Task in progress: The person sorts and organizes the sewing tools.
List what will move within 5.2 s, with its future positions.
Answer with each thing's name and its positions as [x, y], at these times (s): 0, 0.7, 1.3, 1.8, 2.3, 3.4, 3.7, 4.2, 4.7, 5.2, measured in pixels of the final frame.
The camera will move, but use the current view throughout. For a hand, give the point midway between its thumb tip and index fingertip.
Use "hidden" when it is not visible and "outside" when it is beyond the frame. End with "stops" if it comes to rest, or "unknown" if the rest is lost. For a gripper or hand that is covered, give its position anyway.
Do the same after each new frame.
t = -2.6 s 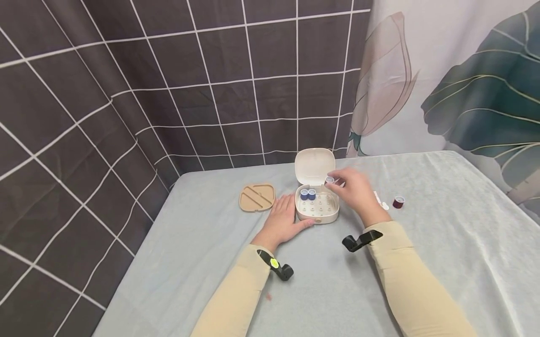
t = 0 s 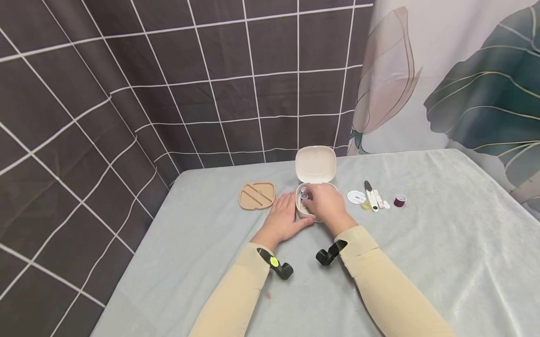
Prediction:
maroon thread spool: [399, 200] [399, 200] [399, 200] [399, 200] [400, 200] [393, 194] [384, 186] [352, 183] [325, 188] [316, 190]
right hand: [308, 198] [312, 190] [366, 173] [394, 189] [406, 198] [397, 191] [386, 185] [357, 181] [330, 186] [321, 189]

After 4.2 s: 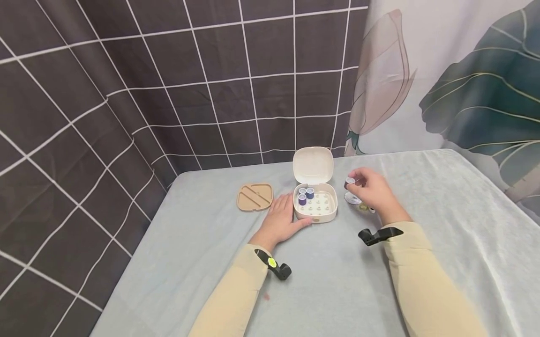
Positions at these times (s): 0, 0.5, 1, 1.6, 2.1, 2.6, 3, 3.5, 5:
maroon thread spool: [349, 183] [322, 189] [314, 191] [311, 196] stops
right hand: [354, 181] [327, 186] [318, 189] [314, 195] [315, 199] [315, 199] [314, 199] [329, 180] [333, 204]

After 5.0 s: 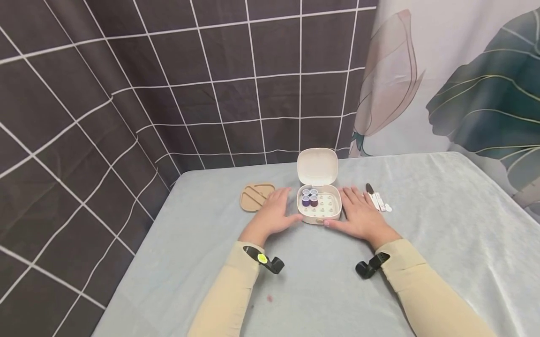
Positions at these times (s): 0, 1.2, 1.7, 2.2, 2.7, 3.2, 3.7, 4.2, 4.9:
tan divider tray: [256, 197] [261, 197] [267, 196] [285, 193] [305, 195] [321, 199] stops
left hand: [300, 200] [268, 205] [274, 204] [291, 202] [310, 205] [326, 209] [332, 210] [331, 211] [319, 193]

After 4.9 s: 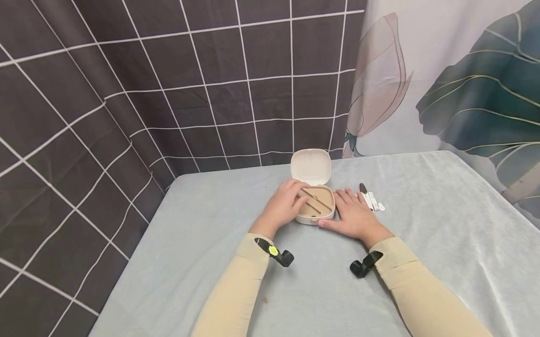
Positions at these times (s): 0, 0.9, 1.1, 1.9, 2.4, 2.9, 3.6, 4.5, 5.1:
slim white needle case: [373, 201] [373, 201] [373, 200] [371, 197] [371, 197] [372, 196] [371, 189] [344, 181] [324, 189]
left hand: [313, 193] [308, 206] stops
right hand: [330, 207] [330, 209] [335, 207] [379, 190] [380, 195] [377, 198] [375, 191] [349, 184] [327, 189]

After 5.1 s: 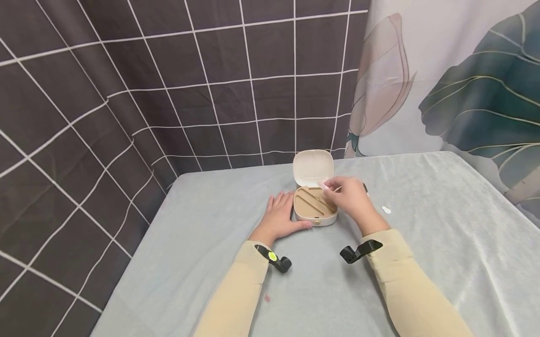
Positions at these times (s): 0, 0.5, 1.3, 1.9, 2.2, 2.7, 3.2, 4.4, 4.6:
slim white needle case: [327, 188] [311, 195] [302, 201] [300, 199] [300, 199] [299, 198] [304, 202] stops
right hand: [330, 189] [315, 197] [308, 206] [304, 207] [303, 207] [300, 207] [307, 195] [392, 206] [394, 213]

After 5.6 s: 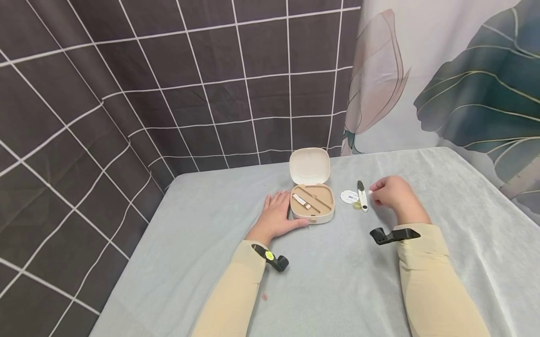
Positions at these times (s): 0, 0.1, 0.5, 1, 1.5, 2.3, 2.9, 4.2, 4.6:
small white needle threader: [370, 192] [366, 191] [353, 187] [334, 188] [319, 192] hidden hidden [301, 208] [301, 208]
right hand: [377, 196] [374, 194] [359, 191] [341, 191] [326, 194] [306, 205] [305, 207] [310, 199] [336, 181]

